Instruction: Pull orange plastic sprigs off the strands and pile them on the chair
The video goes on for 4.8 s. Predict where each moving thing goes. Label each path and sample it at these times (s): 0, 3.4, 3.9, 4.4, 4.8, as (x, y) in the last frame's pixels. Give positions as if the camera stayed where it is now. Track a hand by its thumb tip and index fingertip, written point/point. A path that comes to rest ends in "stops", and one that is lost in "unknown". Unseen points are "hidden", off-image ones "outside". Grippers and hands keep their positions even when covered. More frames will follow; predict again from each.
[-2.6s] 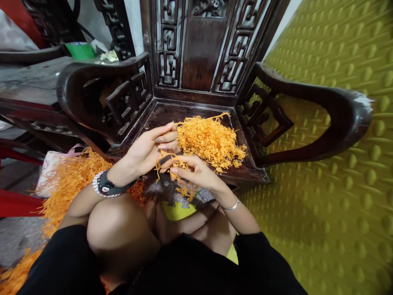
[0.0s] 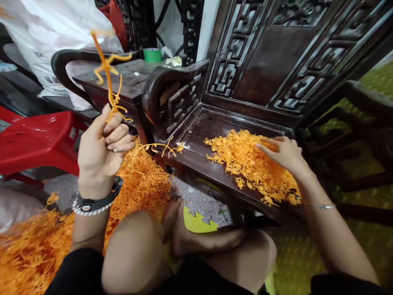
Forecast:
right hand: (259, 144)/(261, 140) (367, 217)/(329, 218) (323, 232)/(302, 234) (228, 224)/(228, 221) (216, 224)/(218, 219)

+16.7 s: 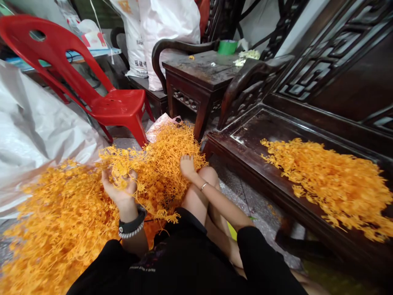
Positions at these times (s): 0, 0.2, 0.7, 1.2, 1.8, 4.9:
bunch of orange plastic strands with sprigs: (126, 166) (137, 161) (182, 163) (249, 183) (226, 162) (243, 224)
left hand: (110, 165)/(122, 170) (119, 161)/(128, 163) (166, 153)/(176, 154) (245, 194)/(245, 188) (226, 167)/(222, 168) (253, 208)/(242, 209)
right hand: (179, 164)/(181, 158) (175, 177)/(176, 169) (207, 162)/(201, 143) (272, 178)/(261, 179) unknown

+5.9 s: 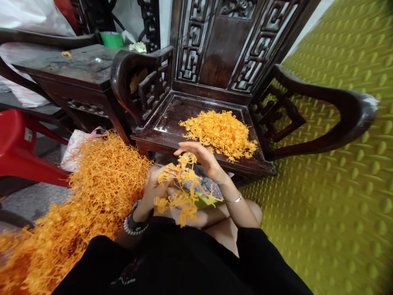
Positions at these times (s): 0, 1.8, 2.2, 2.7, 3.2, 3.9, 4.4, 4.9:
bunch of orange plastic strands with sprigs: (183, 187) (180, 219) (192, 201) (155, 180) (185, 185) (186, 191) (187, 193) (183, 196)
small orange plastic sprig: hidden (289, 116) (238, 124) hidden hidden hidden hidden hidden
left hand: (172, 175)/(169, 172) (176, 181)/(170, 195) (174, 174)/(169, 189) (140, 162)/(138, 178) (174, 176)/(179, 174) (178, 170)/(179, 176) (179, 176)/(181, 174) (172, 183)/(179, 176)
right hand: (208, 171)/(181, 146) (320, 105)/(285, 119) (232, 121)/(232, 121) (241, 124)/(235, 127) (183, 181)/(180, 178) (192, 184)/(191, 194) (194, 209)/(184, 189) (192, 193)/(190, 193)

